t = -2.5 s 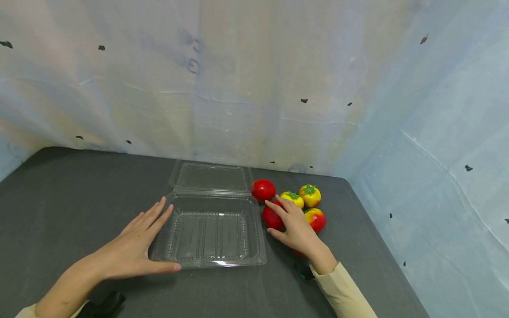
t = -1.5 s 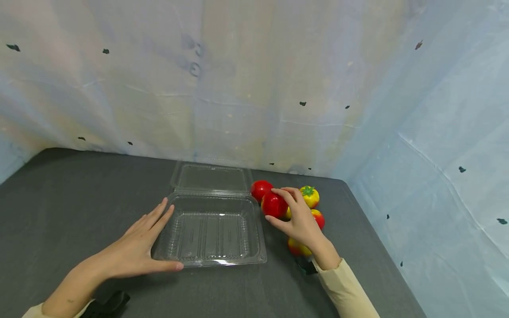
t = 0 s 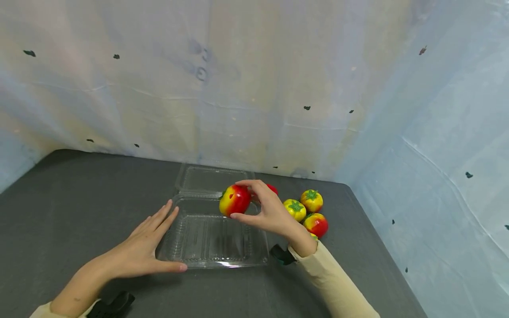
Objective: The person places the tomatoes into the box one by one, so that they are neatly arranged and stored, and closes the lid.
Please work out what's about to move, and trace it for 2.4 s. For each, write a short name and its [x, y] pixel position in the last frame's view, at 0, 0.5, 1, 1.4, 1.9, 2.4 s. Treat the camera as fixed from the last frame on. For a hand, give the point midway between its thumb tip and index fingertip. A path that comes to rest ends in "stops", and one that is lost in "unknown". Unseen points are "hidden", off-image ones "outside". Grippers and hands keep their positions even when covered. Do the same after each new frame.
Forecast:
red and yellow tomato: [235, 201] [216, 205] [200, 212] [194, 218] [189, 220] [189, 220]
right hand: [230, 202] [209, 206] [195, 213] [187, 220] [188, 219] [206, 210]

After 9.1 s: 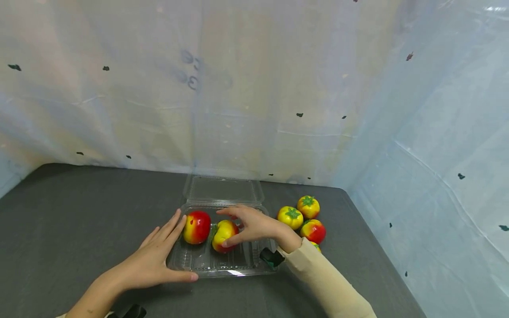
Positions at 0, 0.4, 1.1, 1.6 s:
right hand: [216, 229] [213, 228] [220, 225] [239, 218]

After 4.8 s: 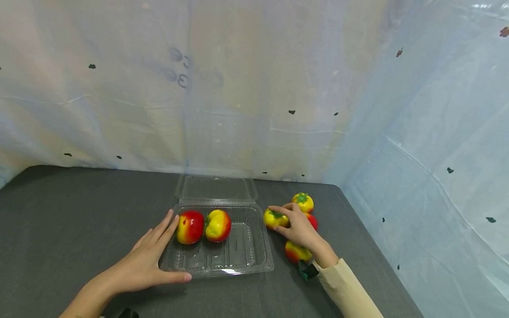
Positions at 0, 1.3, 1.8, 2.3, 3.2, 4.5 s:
red and yellow tomato: [276, 219] [273, 206] [261, 211] [256, 214] [248, 221] [245, 224]
right hand: [268, 219] [267, 206] [257, 210] [252, 215] [242, 219] [250, 219]

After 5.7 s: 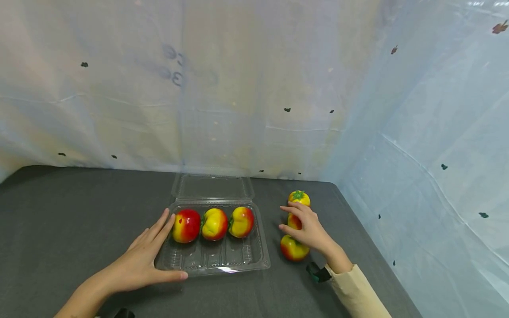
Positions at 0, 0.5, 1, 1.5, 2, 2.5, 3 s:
red and yellow tomato: [296, 221] [297, 220] [302, 221] [306, 221] [307, 222] [304, 218] [297, 211]
right hand: [277, 219] [282, 220] [291, 220] [297, 220] [300, 221] [297, 216] [291, 211]

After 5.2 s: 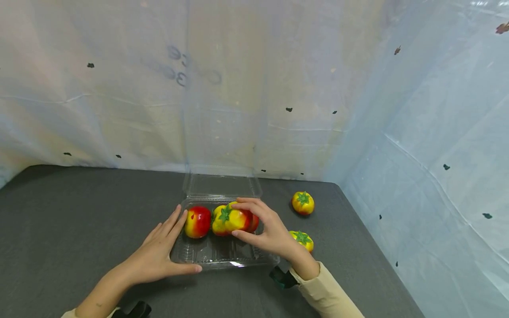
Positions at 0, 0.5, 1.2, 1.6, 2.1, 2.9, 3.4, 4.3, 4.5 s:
red and yellow tomato: [238, 218] [224, 229] [207, 239] [203, 244] [201, 246] stops
right hand: [229, 222] [216, 231] [201, 238] [197, 241] [192, 241] [193, 244] [195, 245] [241, 228] [247, 226]

